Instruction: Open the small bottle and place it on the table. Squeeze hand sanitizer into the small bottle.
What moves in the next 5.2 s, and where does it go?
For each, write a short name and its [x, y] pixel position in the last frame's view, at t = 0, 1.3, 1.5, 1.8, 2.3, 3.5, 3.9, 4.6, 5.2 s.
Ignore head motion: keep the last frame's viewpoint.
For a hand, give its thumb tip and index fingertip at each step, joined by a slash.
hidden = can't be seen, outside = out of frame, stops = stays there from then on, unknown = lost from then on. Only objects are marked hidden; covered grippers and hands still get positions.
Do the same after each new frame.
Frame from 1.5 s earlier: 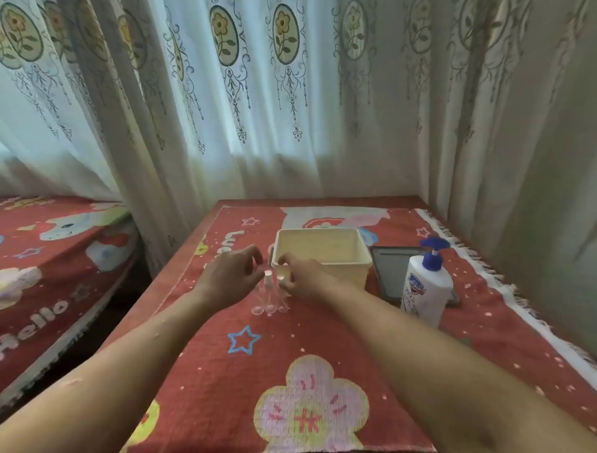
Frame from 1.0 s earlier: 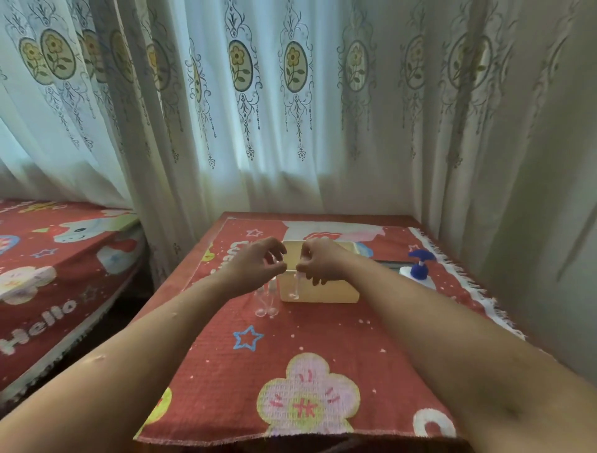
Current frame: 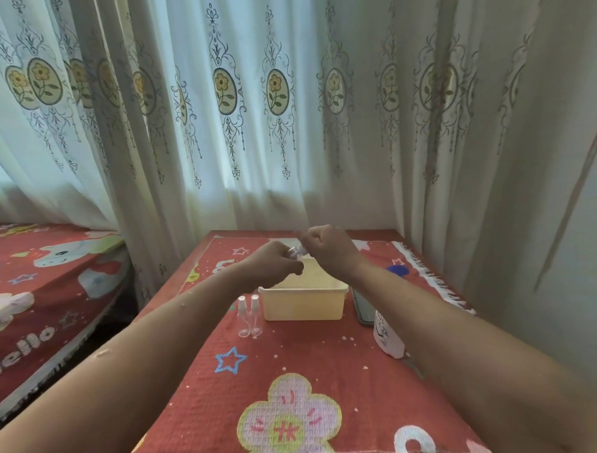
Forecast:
small clear plastic bottle: [290, 255] [277, 251] [276, 254] [278, 266] [270, 260] [301, 282] [343, 273] [377, 279] [374, 279]
white spray cap with tube: [300, 250] [290, 245] [305, 244] [316, 253] [315, 288] [308, 330] [308, 330] hidden hidden
left hand: [297, 272]/[286, 269] [281, 262]/[269, 264] [287, 266]/[271, 271] [285, 268]/[285, 281] [280, 260]/[283, 264] [308, 284]/[306, 281] [350, 278]/[346, 278] [385, 283]/[383, 282] [383, 278]/[378, 275]
right hand: [299, 234]/[312, 253] [291, 237]/[296, 251] [303, 241]/[305, 244] [318, 252]/[318, 254] [319, 286]/[320, 285] [322, 288]/[320, 287] [360, 246]/[357, 245] [393, 257]/[379, 276] [391, 262]/[384, 275]

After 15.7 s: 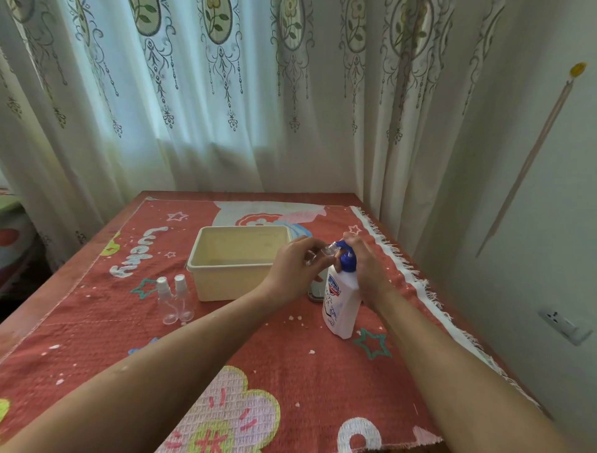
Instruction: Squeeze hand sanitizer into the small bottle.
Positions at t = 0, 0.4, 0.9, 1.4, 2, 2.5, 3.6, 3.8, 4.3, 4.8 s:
small clear plastic bottle: [321, 254] [322, 254] [322, 255] [321, 255] [321, 257] [320, 261] [317, 251] [303, 250] [223, 268] [205, 278]
left hand: [331, 255]/[328, 250] [331, 255]/[327, 248] [331, 256]/[326, 252] [333, 256]/[329, 252] [332, 258]/[329, 252] [331, 261]/[328, 254] [328, 254]/[324, 249] [312, 253]/[309, 248] [232, 270]/[229, 262] [215, 279]/[213, 273]
right hand: [345, 235]/[338, 252] [347, 229]/[334, 251] [344, 237]/[338, 250] [345, 235]/[336, 251] [344, 234]/[336, 248] [341, 238]/[337, 248] [357, 201]/[343, 216] [331, 199]/[325, 202] [259, 263]/[253, 259] [245, 307]/[253, 303]

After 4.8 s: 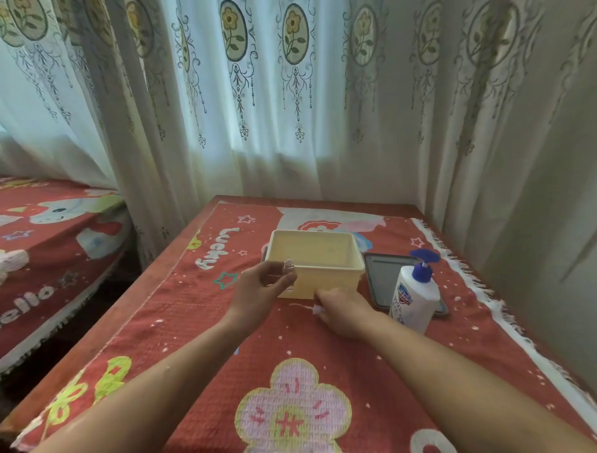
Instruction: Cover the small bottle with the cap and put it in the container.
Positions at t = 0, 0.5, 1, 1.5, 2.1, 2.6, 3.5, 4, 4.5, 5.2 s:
small clear plastic bottle: [286, 275] [305, 277] [320, 285] [330, 291] [330, 291] [324, 290] [329, 293] [326, 291] [315, 270] [314, 262]
white spray cap with tube: [318, 309] [350, 226] [346, 244] [338, 259] [337, 264] [331, 263] [334, 268] [334, 268] [320, 255] [319, 249]
left hand: [295, 277]/[292, 271] [310, 276]/[309, 269] [323, 281]/[324, 274] [334, 284]/[334, 280] [335, 280]/[334, 276] [330, 280]/[330, 277] [333, 281]/[333, 277] [332, 282]/[334, 276] [335, 265]/[315, 277] [327, 277]/[310, 274]
right hand: [315, 306]/[322, 303] [341, 228]/[339, 227] [339, 247]/[336, 246] [330, 261]/[331, 255] [309, 230]/[335, 246] [320, 256]/[331, 253] [328, 263]/[336, 262] [322, 266]/[335, 265] [316, 230]/[326, 241] [314, 236]/[320, 244]

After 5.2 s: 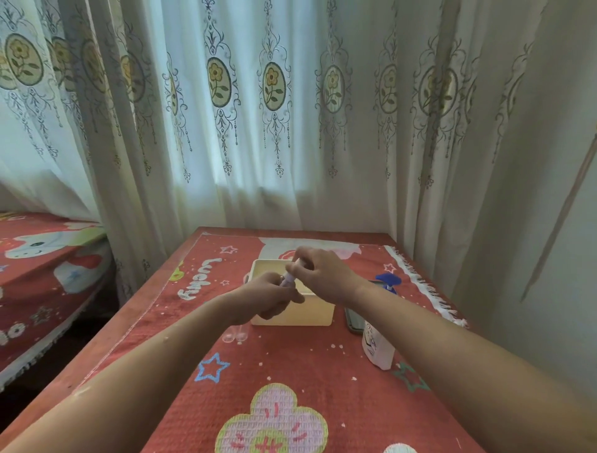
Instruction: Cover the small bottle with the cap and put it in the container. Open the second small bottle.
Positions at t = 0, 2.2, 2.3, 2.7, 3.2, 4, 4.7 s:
small clear plastic bottle: [285, 286] hidden [258, 272] [258, 272] [258, 272] [258, 272] hidden
white spray cap with tube: [291, 276] hidden [259, 266] [259, 266] [259, 266] [259, 266] hidden
small clear plastic bottle: [242, 334] [242, 334] [242, 334] [242, 334] [242, 334] [272, 278] [282, 271]
left hand: [301, 301]/[285, 299] [252, 282]/[246, 292] [252, 280]/[245, 290] [239, 256]/[240, 266] [223, 257]/[222, 284] [281, 288]/[270, 293] [287, 291]/[280, 292]

